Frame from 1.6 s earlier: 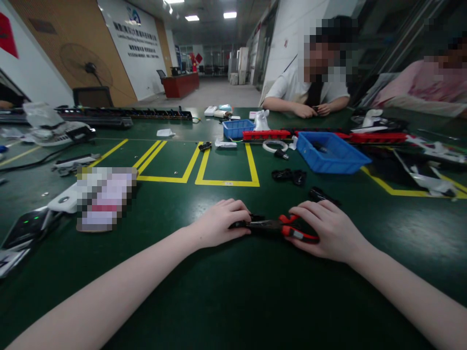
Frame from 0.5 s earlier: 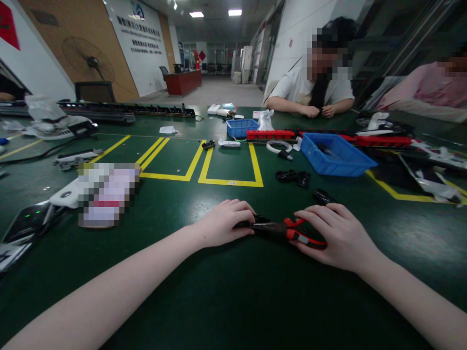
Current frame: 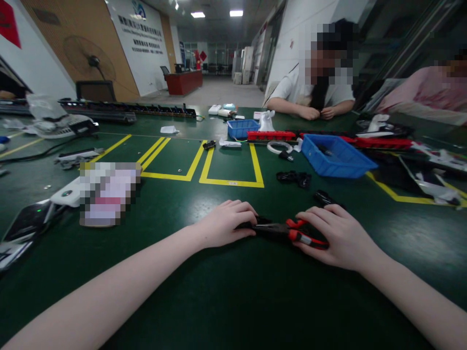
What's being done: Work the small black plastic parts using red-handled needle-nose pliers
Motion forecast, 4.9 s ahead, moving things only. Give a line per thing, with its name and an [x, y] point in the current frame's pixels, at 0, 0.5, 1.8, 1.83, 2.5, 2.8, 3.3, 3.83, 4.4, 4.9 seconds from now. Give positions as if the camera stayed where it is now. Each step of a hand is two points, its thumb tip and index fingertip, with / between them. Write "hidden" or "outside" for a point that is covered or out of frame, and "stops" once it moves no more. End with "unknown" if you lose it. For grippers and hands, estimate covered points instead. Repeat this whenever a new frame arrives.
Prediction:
right hand: [298, 239]/[297, 219] [297, 239]/[295, 219] [294, 235]/[293, 218] [294, 235]/[294, 217] [297, 233]/[297, 215] [295, 233]/[295, 214] [292, 238]/[292, 218] [297, 233]/[296, 209] stops

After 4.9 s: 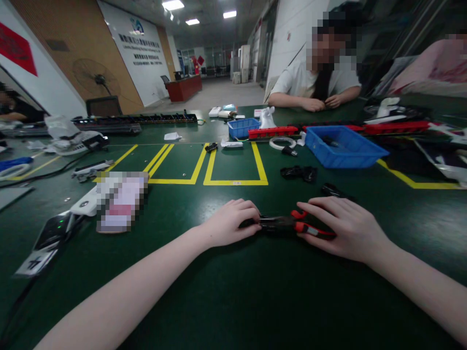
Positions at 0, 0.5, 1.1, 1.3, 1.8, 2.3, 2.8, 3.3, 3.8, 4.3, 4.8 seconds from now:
right hand: [304, 227]/[298, 205] [305, 231]/[302, 212] [306, 231]/[303, 209] [306, 228]/[305, 205] [303, 228]/[295, 204] [302, 231]/[296, 211] [302, 233]/[296, 215] stops

